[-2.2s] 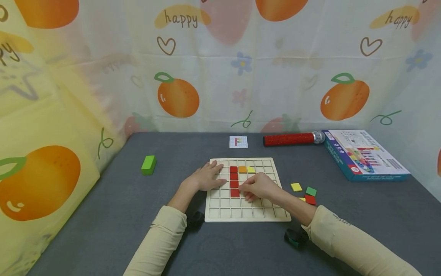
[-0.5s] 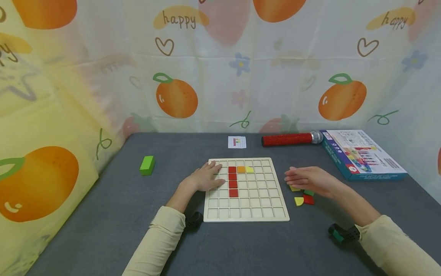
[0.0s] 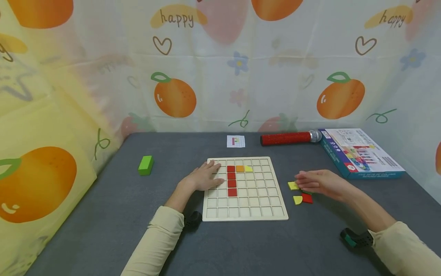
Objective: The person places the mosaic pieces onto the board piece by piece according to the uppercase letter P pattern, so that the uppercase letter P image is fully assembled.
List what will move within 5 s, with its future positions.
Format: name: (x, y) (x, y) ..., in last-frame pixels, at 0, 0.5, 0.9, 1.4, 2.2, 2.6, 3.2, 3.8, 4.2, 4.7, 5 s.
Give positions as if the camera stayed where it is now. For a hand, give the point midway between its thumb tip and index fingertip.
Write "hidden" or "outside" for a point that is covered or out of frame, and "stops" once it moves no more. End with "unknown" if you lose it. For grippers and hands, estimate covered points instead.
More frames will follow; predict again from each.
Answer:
red square tile: (307, 199) (307, 199) (307, 199) (306, 198) (309, 195) (310, 192) (301, 188) (285, 189) (273, 189) (262, 192) (256, 193)
right hand: (294, 175) (295, 179) (295, 183) (299, 191) (300, 193) (302, 192) (295, 187) (280, 187) (269, 188) (258, 190) (253, 193)

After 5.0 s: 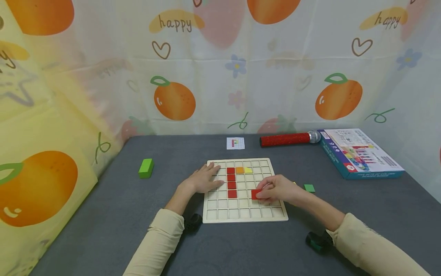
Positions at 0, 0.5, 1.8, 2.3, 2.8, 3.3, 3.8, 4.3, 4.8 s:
red square tile: (256, 194) (250, 196) (239, 200) (237, 200) (235, 202) stops
right hand: (252, 194) (246, 194) (234, 197) (233, 198) stops

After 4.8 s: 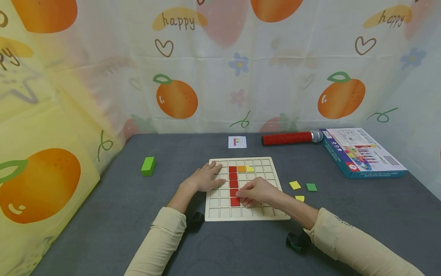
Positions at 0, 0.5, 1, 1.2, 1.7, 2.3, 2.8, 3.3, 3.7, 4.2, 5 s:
green square tile: (311, 187) (311, 187) (311, 187) (311, 187) (311, 187) (311, 187) (310, 187) (311, 187) (313, 184) (308, 177) (280, 174)
right hand: (232, 196) (243, 180) (269, 161) (279, 158) (297, 160) (302, 170) (302, 181) (303, 183) (303, 183) (301, 176) (276, 173)

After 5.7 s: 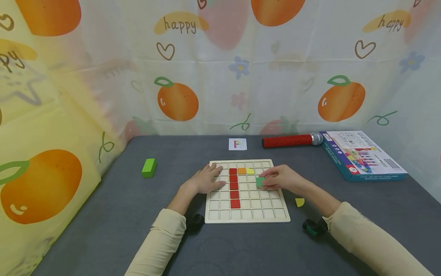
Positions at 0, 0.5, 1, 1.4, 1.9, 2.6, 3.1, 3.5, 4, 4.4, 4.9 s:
green square tile: (260, 182) (252, 183) (248, 184) (246, 185) stops
right hand: (256, 179) (249, 181) (245, 181) (242, 182) (241, 182) (241, 180) (254, 172) (264, 174) (279, 179) (285, 183) (289, 192)

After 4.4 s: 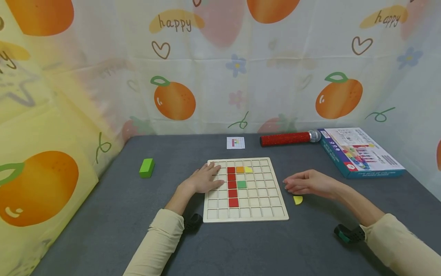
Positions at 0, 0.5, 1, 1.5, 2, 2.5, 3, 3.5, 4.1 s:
yellow quarter-circle tile: (298, 200) (298, 200) (298, 198) (298, 197) (294, 192) (287, 188) (278, 185) (267, 183) (257, 181)
right hand: (282, 181) (287, 190) (287, 194) (287, 193) (286, 189) (280, 187) (271, 183) (261, 181) (252, 180)

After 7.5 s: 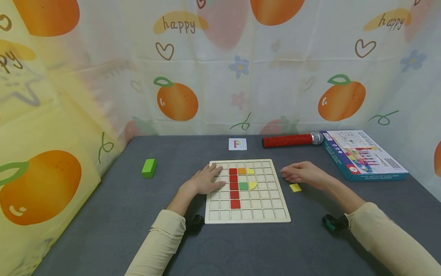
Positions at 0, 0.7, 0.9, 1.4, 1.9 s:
right hand: (279, 170) (286, 179) (287, 182) (288, 185) (289, 181)

